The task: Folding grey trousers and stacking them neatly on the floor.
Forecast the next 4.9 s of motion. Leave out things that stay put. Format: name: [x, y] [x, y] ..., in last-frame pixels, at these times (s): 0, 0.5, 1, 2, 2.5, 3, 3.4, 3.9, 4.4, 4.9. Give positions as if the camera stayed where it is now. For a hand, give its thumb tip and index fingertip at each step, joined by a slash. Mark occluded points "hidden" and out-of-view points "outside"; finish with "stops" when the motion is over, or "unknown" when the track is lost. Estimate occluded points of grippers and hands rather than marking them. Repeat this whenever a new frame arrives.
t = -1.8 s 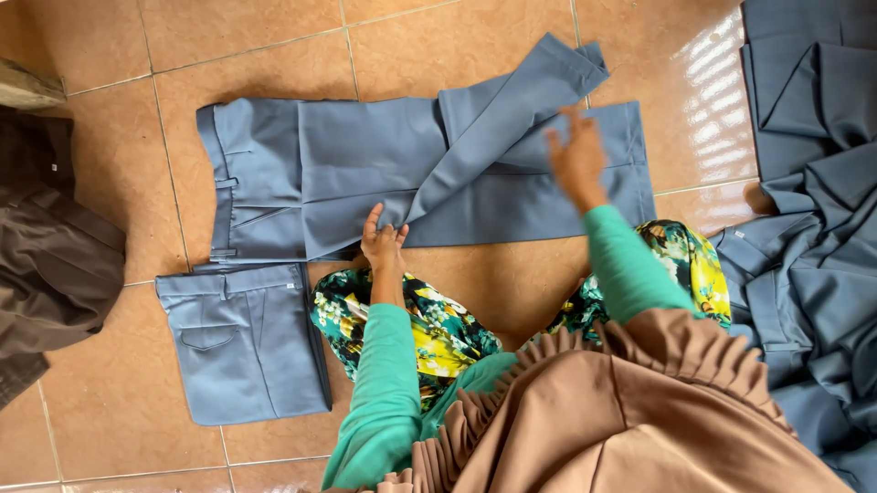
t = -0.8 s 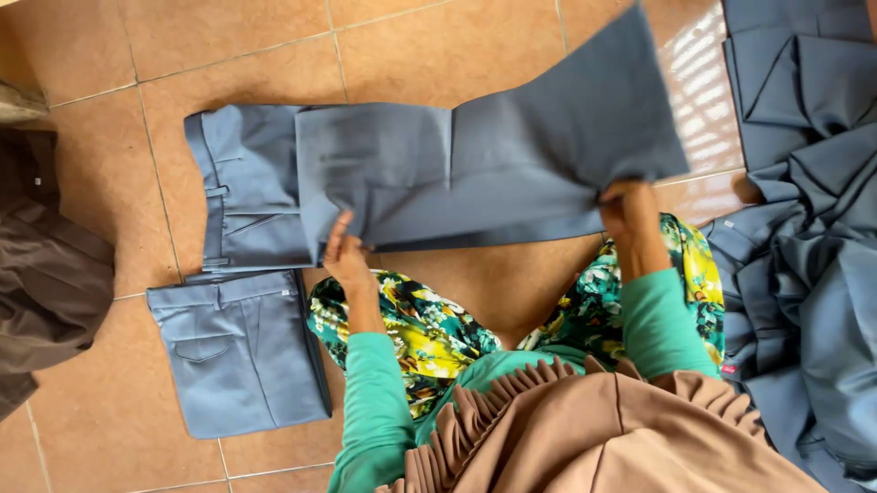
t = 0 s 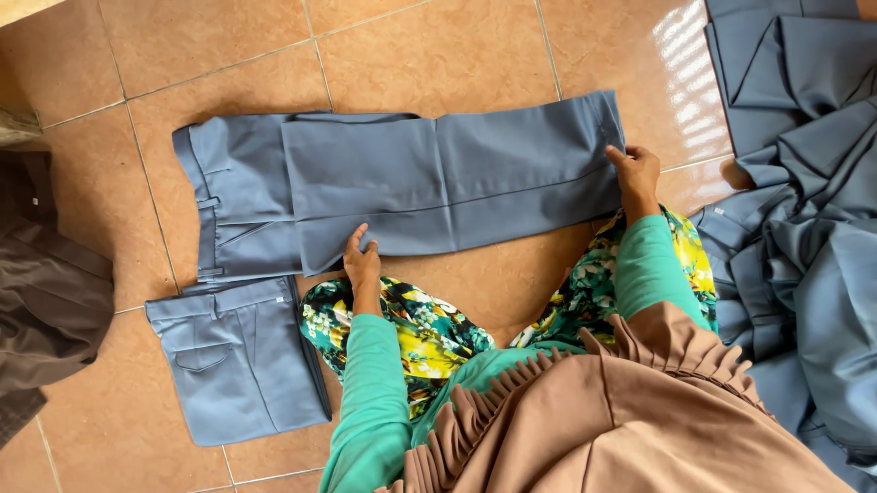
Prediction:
grey-blue trousers: [400, 185] [404, 184] [451, 159] [436, 154] [474, 147] [466, 169] [457, 183] [459, 182] [404, 223] [467, 175]
left hand: [371, 241]/[363, 223] [371, 242]/[363, 225] [404, 231]/[404, 217] [453, 205]/[436, 188] [481, 219]/[483, 195] [380, 210]/[405, 209] [392, 242]/[383, 238] [414, 252]/[387, 246] [380, 252]/[373, 238] [489, 236]/[496, 263]
right hand: [611, 143]/[623, 143] [605, 167]/[633, 162] [737, 104]/[762, 97] [607, 154]/[630, 129] [638, 153]/[629, 130] [418, 230]/[412, 191] [486, 256]/[493, 214] [498, 272]/[498, 210] [485, 291]/[469, 261] [511, 258]/[516, 248]

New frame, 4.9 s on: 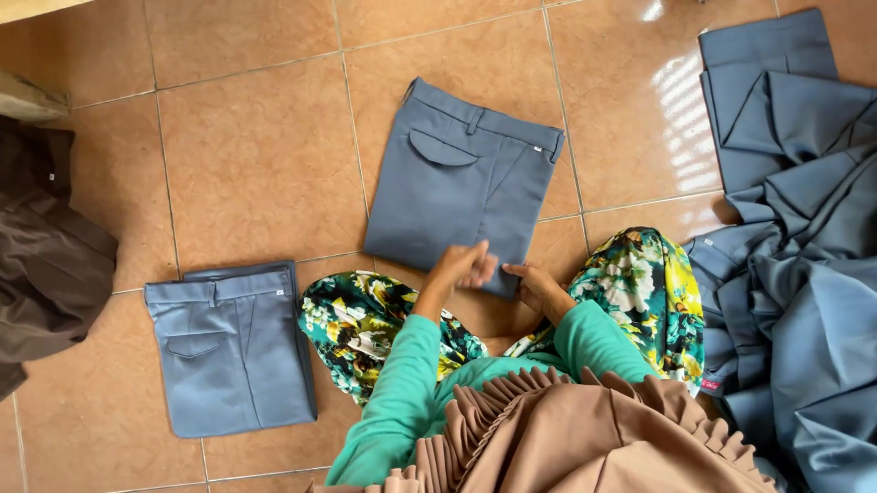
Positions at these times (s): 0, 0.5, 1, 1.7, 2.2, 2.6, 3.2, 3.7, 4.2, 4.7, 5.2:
grey-blue trousers: [463, 185] [457, 191] [421, 215] [197, 359] [195, 361] [205, 355] stops
grey-blue trousers: hidden hidden hidden hidden hidden hidden hidden hidden [847, 447] [847, 447] outside
left hand: [486, 238]/[492, 265] [466, 254]/[448, 260] [372, 273]/[374, 260] [223, 432]/[213, 433] [238, 438]/[212, 454] [242, 426]/[196, 448] [259, 305]/[218, 304] [335, 245]/[306, 235] [473, 209]/[454, 183] [643, 286]/[655, 259] [773, 400]/[780, 378]
right hand: [504, 264]/[507, 257] [513, 237]/[514, 240] [511, 149]/[510, 151] [246, 297]/[261, 271] [248, 290]/[257, 266] [265, 289]/[254, 257] [266, 287]/[251, 254] [352, 239]/[351, 202] [505, 209]/[527, 178] [702, 310]/[744, 300] [832, 462]/outside

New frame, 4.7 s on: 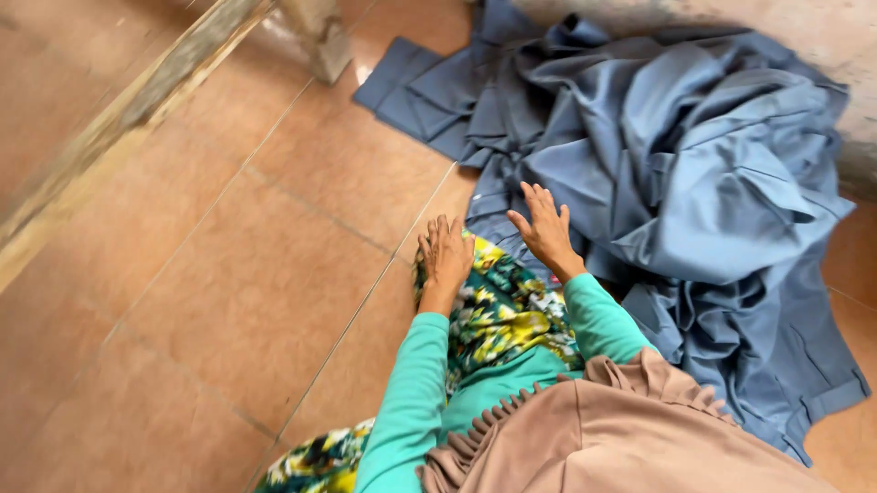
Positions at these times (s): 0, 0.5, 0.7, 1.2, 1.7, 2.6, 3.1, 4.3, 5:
grey-blue trousers: [733, 185] [743, 186] [704, 165] [612, 145] [598, 152] [580, 153] [562, 174] [513, 180] [511, 187]
left hand: [472, 238]/[460, 217] [590, 217]/[585, 200] [606, 165]/[582, 145] [501, 130]/[499, 136] [582, 227]/[597, 181] [455, 240]/[444, 232] [438, 272]/[442, 271] [382, 285]/[368, 277] [372, 256]/[353, 247]
right hand: [510, 213]/[523, 183] [671, 209]/[708, 174] [600, 203]/[604, 170] [606, 183]/[620, 134] [592, 168]/[592, 153] [583, 80]/[579, 64] [472, 204]/[466, 188] [407, 246]/[410, 237] [431, 255]/[410, 244]

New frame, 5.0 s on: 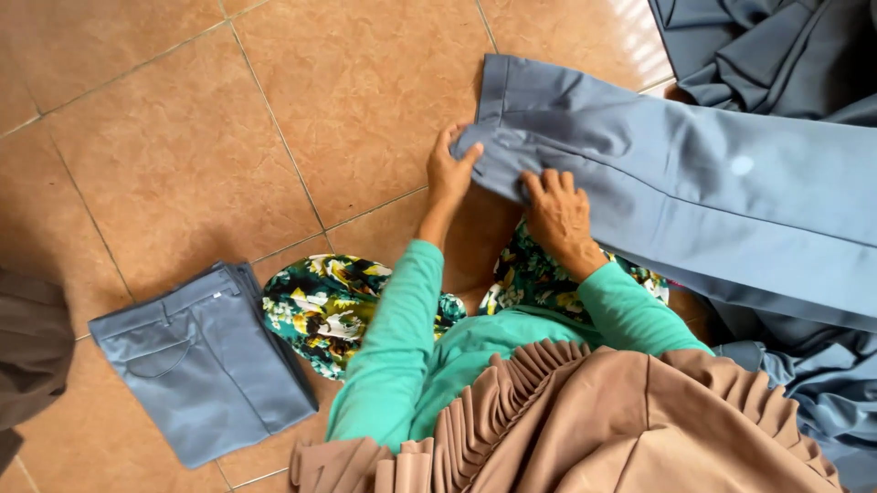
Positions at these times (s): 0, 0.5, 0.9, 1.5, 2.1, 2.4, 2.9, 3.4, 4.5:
grey-blue trousers: [678, 185] [618, 160] [507, 135] [421, 162] [373, 182] [341, 190] [350, 175] [349, 154] [356, 158]
left hand: [478, 151]/[466, 125] [354, 120]/[348, 105] [285, 214]/[278, 209] [268, 240]/[286, 263] [254, 246]/[278, 241] [236, 265]/[230, 280] [394, 225]/[389, 204] [351, 206]/[348, 196] [375, 223]/[372, 207]
right hand: [537, 201]/[527, 174] [516, 186]/[498, 148] [440, 198]/[411, 173] [395, 221]/[382, 216] [460, 211]/[447, 200] [466, 202]/[444, 187] [521, 142]/[559, 120] [511, 66]/[522, 1] [558, 68]/[562, 55]

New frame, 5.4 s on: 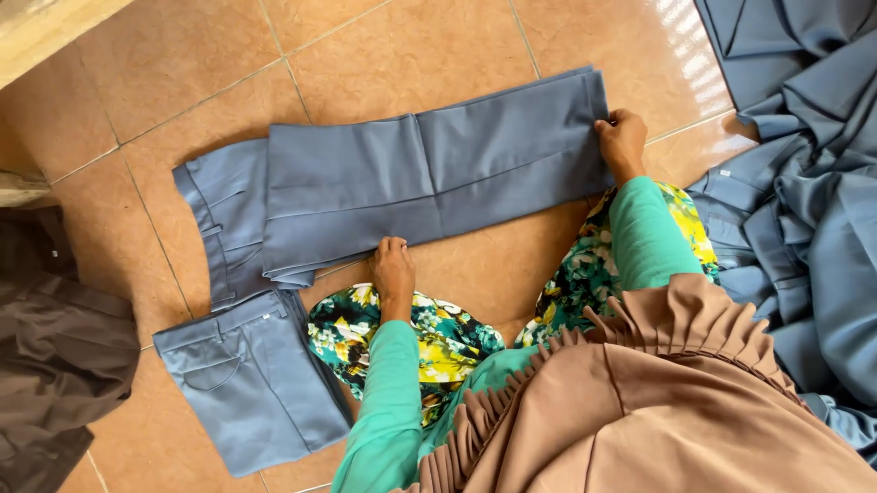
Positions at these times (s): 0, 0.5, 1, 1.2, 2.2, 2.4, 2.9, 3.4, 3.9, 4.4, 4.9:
grey-blue trousers: [397, 181] [395, 181] [429, 186] [470, 182] [401, 196] [409, 196] [443, 202] [438, 207] [443, 209] [377, 248] [459, 192]
left hand: [405, 248]/[404, 246] [409, 251]/[407, 244] [455, 249]/[451, 244] [520, 255]/[523, 233] [419, 251]/[400, 232] [434, 253]/[427, 235] [419, 241]/[420, 231] [404, 268]/[384, 265] [423, 275]/[411, 271] [401, 248]/[377, 230] [472, 282]/[485, 304]
right hand: [597, 121]/[603, 118] [576, 137]/[610, 120] [658, 91]/[663, 78] [734, 45]/[739, 33] [556, 187]/[570, 162] [564, 175]/[569, 157] [479, 179]/[471, 139] [492, 260]/[488, 215] [503, 281]/[496, 226] [466, 288]/[466, 289] [503, 253]/[497, 258]

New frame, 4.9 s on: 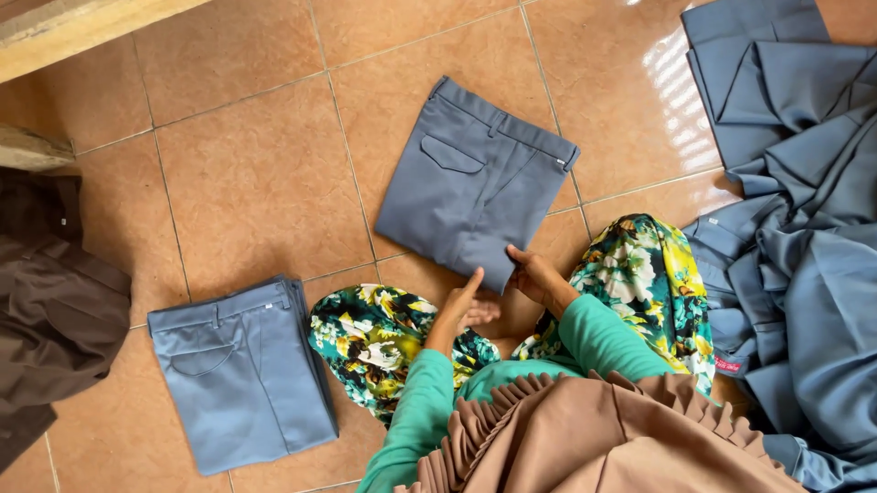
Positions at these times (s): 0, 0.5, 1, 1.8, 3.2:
grey-blue trousers: [476, 183] [473, 203] [411, 206] [236, 385] [223, 382]
left hand: [480, 267]/[489, 292] [463, 260]/[446, 253] [355, 268]/[346, 252] [289, 447]/[273, 453] [287, 340]/[253, 338]
right hand: [510, 245]/[503, 251] [559, 198]/[554, 207] [490, 115]/[491, 116] [276, 307]/[271, 285] [295, 331]/[263, 312]

